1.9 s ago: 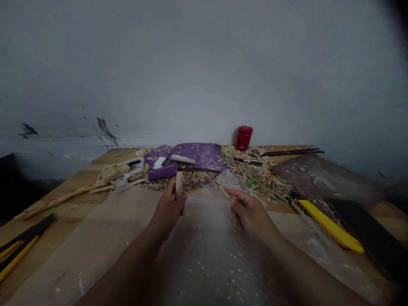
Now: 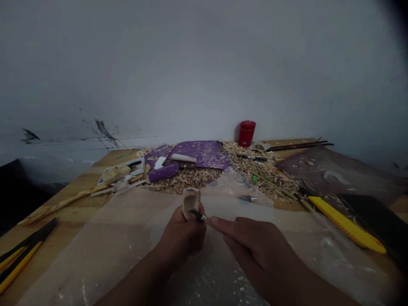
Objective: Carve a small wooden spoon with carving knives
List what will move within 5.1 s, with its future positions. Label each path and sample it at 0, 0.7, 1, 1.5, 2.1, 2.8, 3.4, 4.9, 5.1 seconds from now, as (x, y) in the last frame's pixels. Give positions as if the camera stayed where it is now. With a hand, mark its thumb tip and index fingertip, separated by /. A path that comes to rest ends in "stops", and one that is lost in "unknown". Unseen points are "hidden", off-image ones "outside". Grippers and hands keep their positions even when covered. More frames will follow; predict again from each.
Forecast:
wood-handled carving gouge: (206, 219) (202, 219) (202, 219) (212, 218) (207, 220) (205, 219) (198, 213) (206, 216) (206, 217)
left hand: (206, 226)/(200, 215) (209, 213)/(202, 215) (210, 214)/(202, 214) (204, 218)/(199, 212) (206, 225)/(204, 217) (209, 222)/(205, 216) (206, 214)/(201, 215) (202, 218)/(200, 211) (203, 218)/(200, 213)
right hand: (232, 241)/(208, 220) (219, 239)/(200, 221) (214, 234)/(199, 221) (224, 230)/(208, 216) (230, 242)/(209, 224) (226, 245)/(207, 223) (216, 238)/(200, 217) (228, 240)/(207, 218) (230, 242)/(208, 220)

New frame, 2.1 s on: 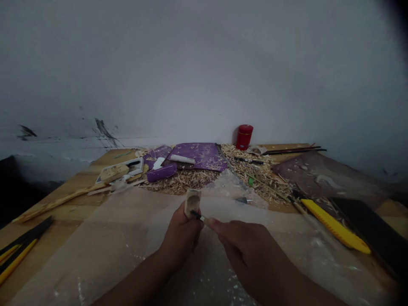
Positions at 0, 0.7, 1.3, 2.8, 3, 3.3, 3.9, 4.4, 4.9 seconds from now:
small wooden spoon blank: (192, 203) (191, 204) (187, 200) (189, 200) (189, 201) (189, 201) (188, 200) (188, 200) (185, 197)
wood-handled carving gouge: (204, 219) (202, 219) (195, 213) (203, 216) (203, 217) (202, 218) (198, 218) (200, 217) (209, 209)
left hand: (203, 225)/(201, 217) (206, 221)/(202, 216) (202, 214)/(198, 214) (199, 217)/(197, 211) (200, 218)/(197, 213) unknown
right hand: (225, 241)/(205, 224) (222, 243)/(204, 223) (211, 236)/(197, 216) (223, 239)/(204, 218) (225, 240)/(205, 219) (222, 240)/(203, 220) (211, 239)/(197, 218) (211, 229)/(197, 212) (222, 223)/(208, 208)

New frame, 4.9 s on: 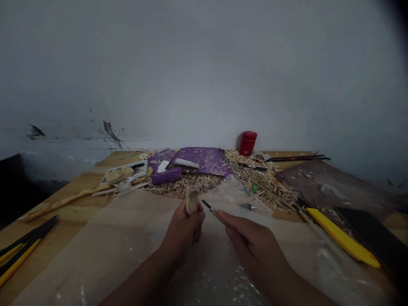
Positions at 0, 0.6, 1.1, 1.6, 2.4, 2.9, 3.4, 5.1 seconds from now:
small wooden spoon blank: (192, 201) (183, 195) (180, 196) (181, 152) (200, 199) (200, 200) (199, 202) (195, 200)
wood-handled carving gouge: (216, 214) (211, 217) (222, 209) (228, 198) (226, 210) (213, 215) (212, 219) (221, 213)
left hand: (205, 211)/(200, 211) (198, 200)/(194, 206) (188, 197)/(186, 203) (190, 164)/(186, 161) (211, 207)/(210, 205) (208, 210)/(206, 213) (208, 213)/(207, 213) (206, 208)/(200, 214)
right hand: (229, 229)/(215, 213) (231, 236)/(212, 218) (221, 215)/(221, 206) (226, 205)/(225, 199) (235, 220)/(224, 203) (234, 238)/(215, 217) (236, 246)/(215, 221) (234, 228)/(218, 211)

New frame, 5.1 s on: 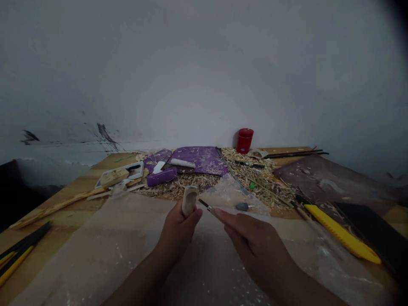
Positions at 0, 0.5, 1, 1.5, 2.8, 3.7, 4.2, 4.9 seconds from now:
small wooden spoon blank: (189, 201) (194, 204) (195, 202) (194, 201) (197, 205) (193, 200) (182, 191) (197, 202)
wood-handled carving gouge: (214, 213) (208, 218) (207, 217) (205, 215) (210, 217) (202, 212) (222, 201) (209, 216)
left hand: (200, 209)/(194, 215) (198, 213)/(201, 210) (197, 213)/(202, 208) (199, 213)/(201, 211) (199, 212)/(201, 214) (205, 211)/(201, 213) (194, 201)/(191, 194) (206, 214)/(203, 212)
right hand: (228, 229)/(211, 212) (231, 240)/(210, 220) (227, 238)/(208, 221) (226, 239)/(207, 220) (237, 242)/(213, 220) (217, 234)/(203, 215) (229, 210)/(221, 197) (228, 236)/(210, 217)

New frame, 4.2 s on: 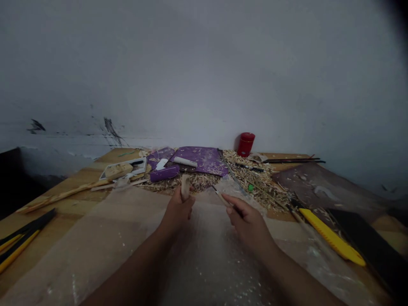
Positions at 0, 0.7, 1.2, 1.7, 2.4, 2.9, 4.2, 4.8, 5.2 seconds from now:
small wooden spoon blank: (186, 187) (199, 198) (198, 198) (195, 195) (182, 187) (172, 182) (201, 200) (186, 193) (191, 195)
wood-handled carving gouge: (223, 199) (210, 211) (210, 213) (204, 209) (228, 199) hidden (214, 211) (215, 213) (214, 215)
left hand: (196, 197)/(193, 190) (207, 210)/(205, 208) (208, 212)/(207, 206) (209, 208)/(205, 208) (192, 192)/(188, 199) (196, 198)/(195, 209) (213, 209)/(209, 211) (202, 199)/(199, 204) (205, 205)/(202, 212)
right hand: (229, 207)/(222, 195) (227, 230)/(211, 212) (227, 232)/(211, 215) (216, 231)/(204, 212) (223, 206)/(221, 203) unknown

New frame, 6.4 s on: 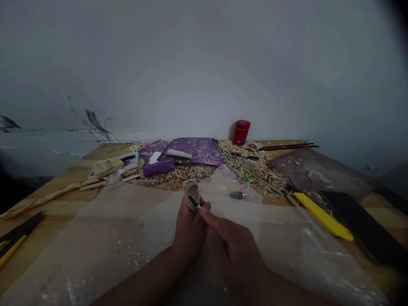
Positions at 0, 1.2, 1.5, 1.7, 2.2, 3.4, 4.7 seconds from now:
wood-handled carving gouge: (200, 209) (206, 211) (210, 213) (207, 212) (199, 211) stops
left hand: (209, 204)/(202, 205) (210, 211)/(206, 208) (206, 214)/(203, 210) (205, 212)/(200, 210) (204, 205)/(195, 206) (207, 202)/(200, 207) (207, 202)/(200, 206)
right hand: (213, 231)/(199, 210) (230, 232)/(209, 211) (236, 233)/(212, 212) (230, 235)/(210, 213) (214, 236)/(200, 211) (216, 231)/(202, 212) (208, 225)/(197, 209)

